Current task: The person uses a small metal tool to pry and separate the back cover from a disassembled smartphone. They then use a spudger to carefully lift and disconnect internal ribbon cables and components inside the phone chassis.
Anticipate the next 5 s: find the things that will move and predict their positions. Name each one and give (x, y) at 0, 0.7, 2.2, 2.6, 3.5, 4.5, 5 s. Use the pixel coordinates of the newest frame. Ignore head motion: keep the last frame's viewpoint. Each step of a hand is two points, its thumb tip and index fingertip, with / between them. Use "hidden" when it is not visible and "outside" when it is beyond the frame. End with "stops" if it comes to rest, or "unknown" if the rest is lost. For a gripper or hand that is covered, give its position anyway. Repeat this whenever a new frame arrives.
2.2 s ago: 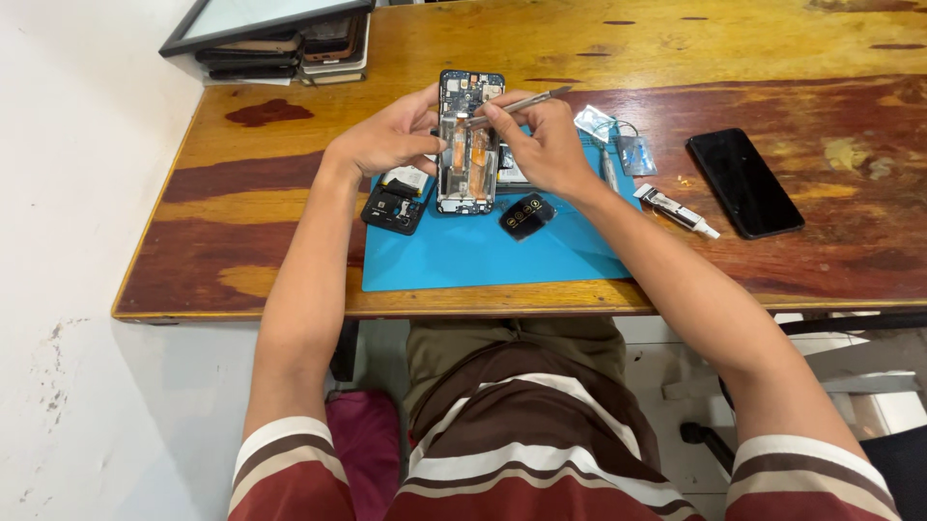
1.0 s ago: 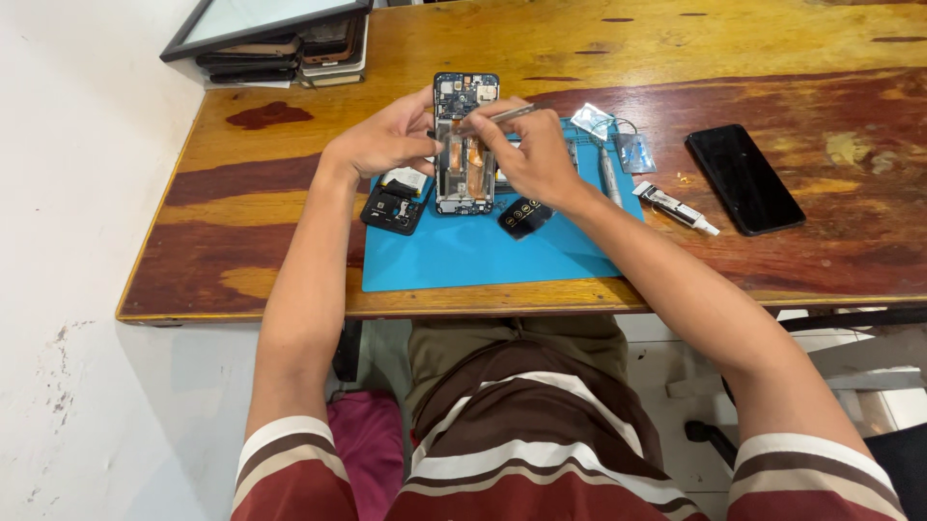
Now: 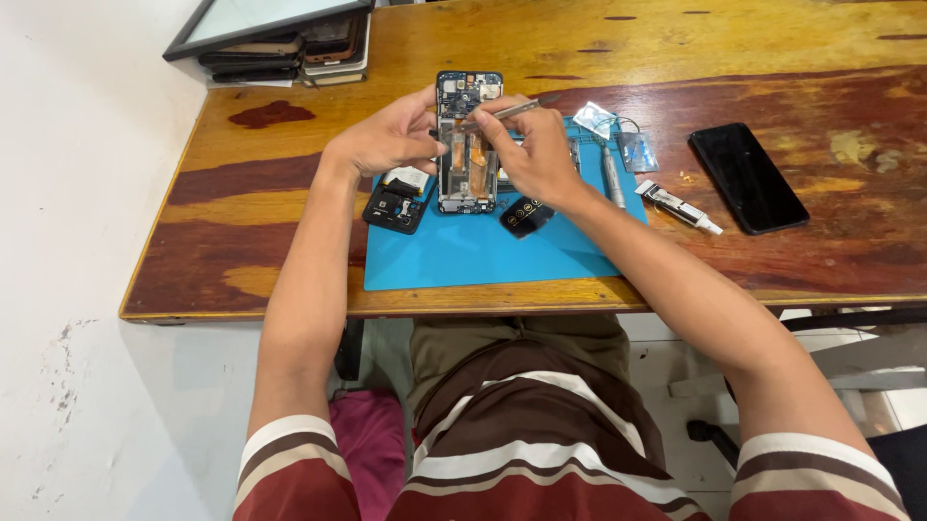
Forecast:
metal pry tool: (500, 114) (510, 110) (521, 105) (516, 112) (519, 111) (511, 117) (518, 106)
left hand: (445, 153)/(469, 94) (445, 140)/(465, 90) (457, 127)/(471, 92) (459, 127)/(473, 99) stops
right hand: (481, 114)/(476, 114) (483, 116)/(479, 115) (493, 112)/(484, 123) (488, 119)/(479, 133) (493, 116)/(483, 130) (487, 124)/(482, 136) (498, 109)/(490, 120)

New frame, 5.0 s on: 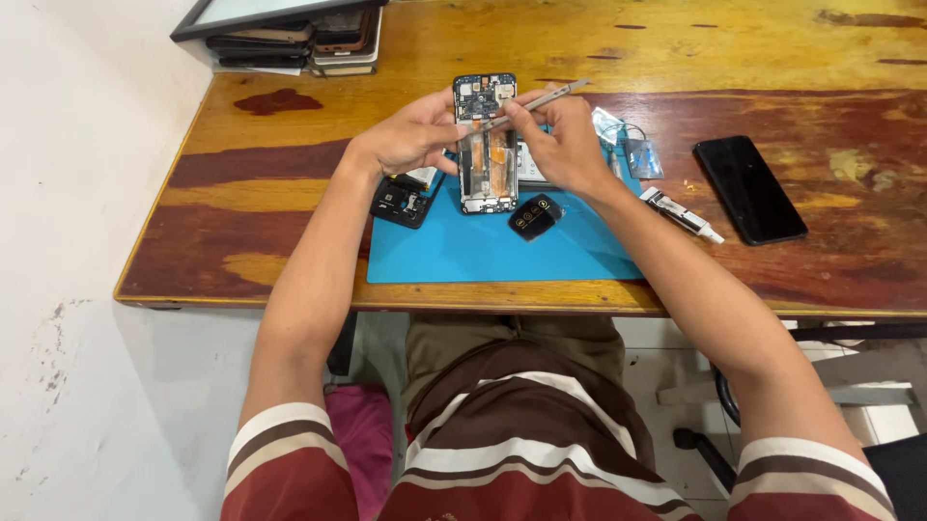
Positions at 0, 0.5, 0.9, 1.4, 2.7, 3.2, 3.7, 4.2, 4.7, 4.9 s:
metal pry tool: (527, 109) (514, 119) (516, 118) (520, 109) (515, 116) (524, 106) (524, 103) (508, 120) (517, 116) (521, 107)
left hand: (473, 125)/(490, 92) (467, 127)/(486, 97) (460, 132)/(476, 119) (460, 131)/(472, 128) (457, 135)/(465, 138) (460, 133)/(464, 137) (456, 136)/(467, 134) (457, 132)/(466, 133) (459, 128)/(471, 128) (463, 127)/(473, 130)
right hand: (507, 110)/(499, 121) (494, 121)/(484, 132) (493, 124)/(485, 129) (495, 108)/(485, 118) (489, 127)/(484, 130) (496, 116)/(486, 129) (498, 111)/(488, 118) (487, 128)/(485, 139) (491, 128)/(481, 135) (494, 114)/(490, 128)

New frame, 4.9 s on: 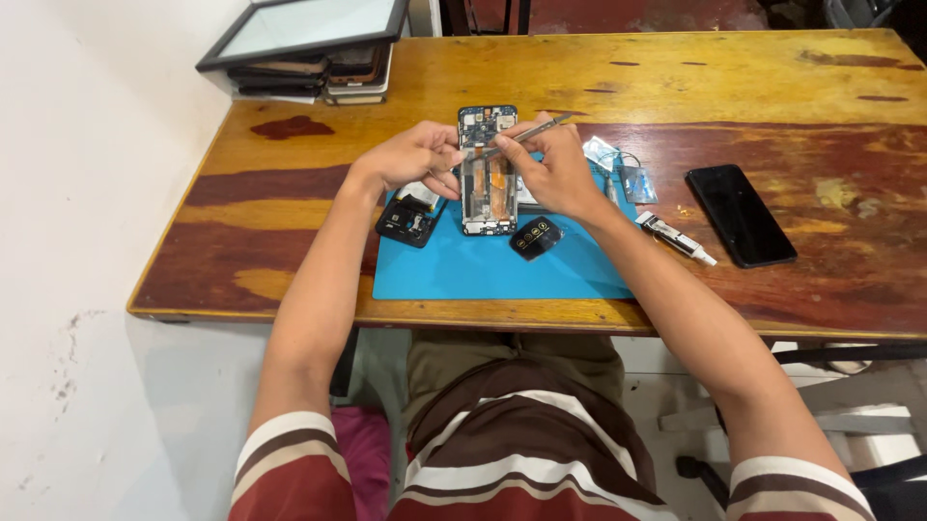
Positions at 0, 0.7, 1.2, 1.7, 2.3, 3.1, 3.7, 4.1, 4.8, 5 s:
metal pry tool: (521, 137) (522, 145) (527, 141) (528, 137) (559, 111) (532, 131) (526, 138) (550, 119) (555, 114) (552, 111)
left hand: (467, 155)/(476, 158) (472, 147)/(481, 154) (473, 146)/(475, 156) (470, 149)/(478, 156) (474, 150)/(487, 150) (473, 150)/(485, 150) (482, 151)/(488, 152) (491, 154)/(491, 151) (502, 167)/(503, 132) (499, 171)/(507, 129)
right hand: (497, 144)/(493, 156) (498, 155)/(496, 162) (504, 148)/(498, 156) (504, 148)/(498, 148) (543, 110)/(531, 126) (510, 138)/(503, 144) (502, 148)/(501, 148) (528, 126)/(522, 134) (533, 126)/(526, 130) (532, 122)/(525, 127)

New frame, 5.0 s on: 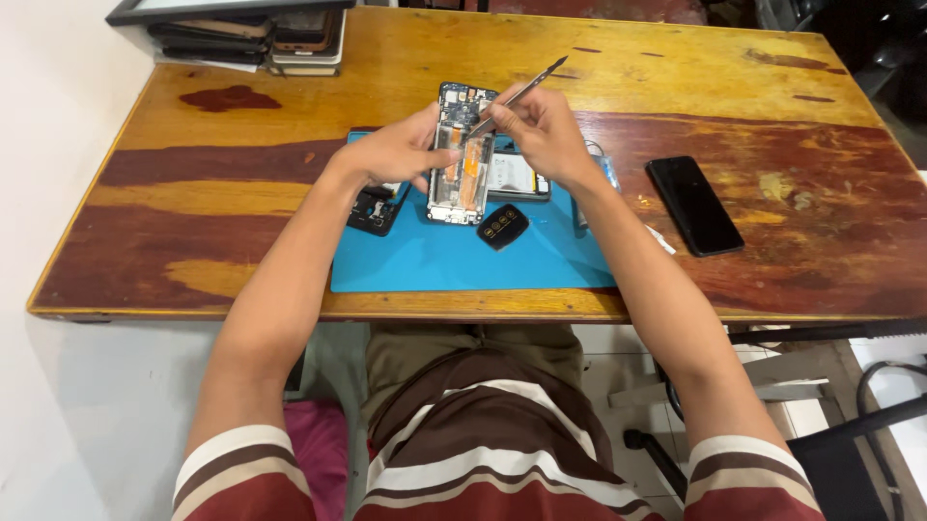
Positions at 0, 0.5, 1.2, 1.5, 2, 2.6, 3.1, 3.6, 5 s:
metal pry tool: (514, 98) (514, 102) (511, 102) (503, 109) (503, 104) (498, 105) (508, 97) (498, 107) (483, 151)
right hand: (493, 109)/(486, 113) (489, 115)/(486, 117) (484, 125)/(482, 127) (481, 127)/(482, 128) (483, 117)/(483, 119) (481, 125)/(479, 126) (487, 112)/(488, 120) (479, 124)/(474, 125) (463, 171)/(454, 157)

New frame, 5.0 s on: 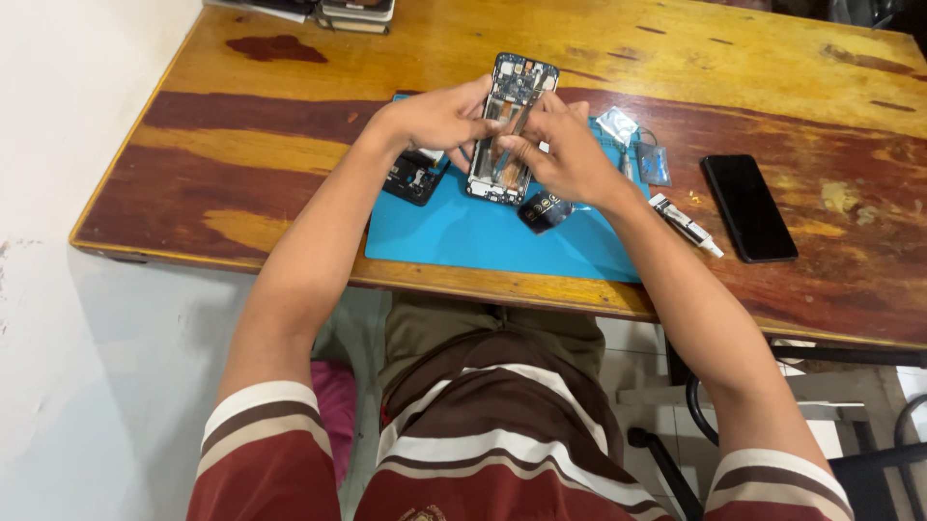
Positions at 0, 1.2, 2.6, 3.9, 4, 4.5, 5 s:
metal pry tool: (530, 126) (513, 120) (544, 124) (565, 113) (572, 106) (567, 110) (565, 109)
left hand: (503, 124)/(513, 100) (493, 128)/(506, 102) (498, 120)/(514, 67) (497, 121)/(509, 84) (506, 118)/(521, 79) (526, 160)/(533, 92) (518, 164)/(541, 87)
right hand: (507, 145)/(499, 130) (495, 154)/(499, 153) (518, 146)/(524, 139) (541, 135)/(544, 150) (543, 132)/(540, 147) (549, 129)/(542, 136) (551, 126)/(543, 136)

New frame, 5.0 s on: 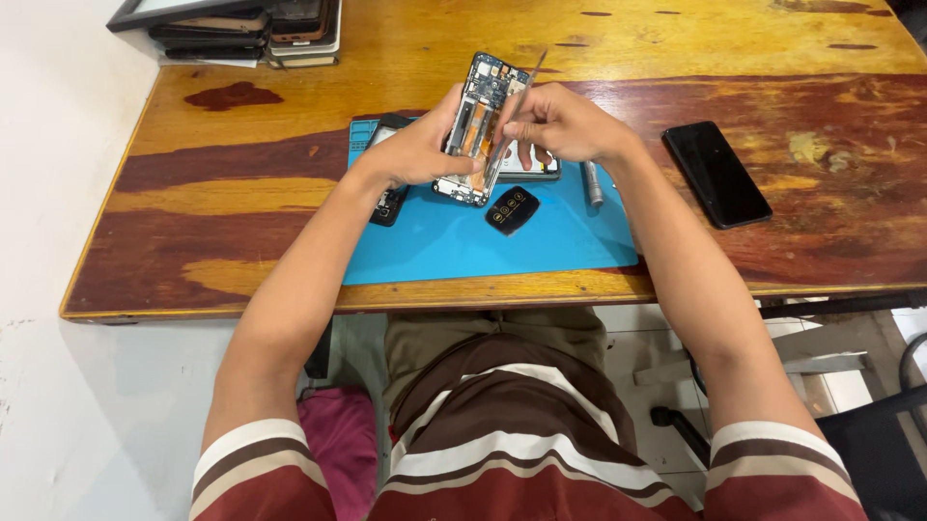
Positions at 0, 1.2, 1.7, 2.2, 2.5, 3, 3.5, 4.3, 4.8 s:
opened smartphone chassis: (481, 129) (489, 135) (494, 135) stops
metal pry tool: (516, 109) (532, 104) (534, 104) (528, 112) (525, 112) (526, 111) (583, 52) (549, 84) (567, 79)
left hand: (480, 169)/(489, 91) (499, 187)/(496, 101) (505, 188)/(496, 99) (500, 167)/(491, 100) (496, 165)/(487, 102) (497, 165)/(488, 101) (502, 165)/(488, 100) (507, 173)/(497, 108) (507, 173)/(497, 110)
right hand: (505, 127)/(501, 138) (519, 121)/(515, 130) (518, 127)/(526, 140) (516, 123)/(521, 139) (511, 122)/(516, 137) (511, 125)/(518, 140) (558, 66)/(560, 89) (534, 95)/(557, 107) (544, 95)/(546, 113)

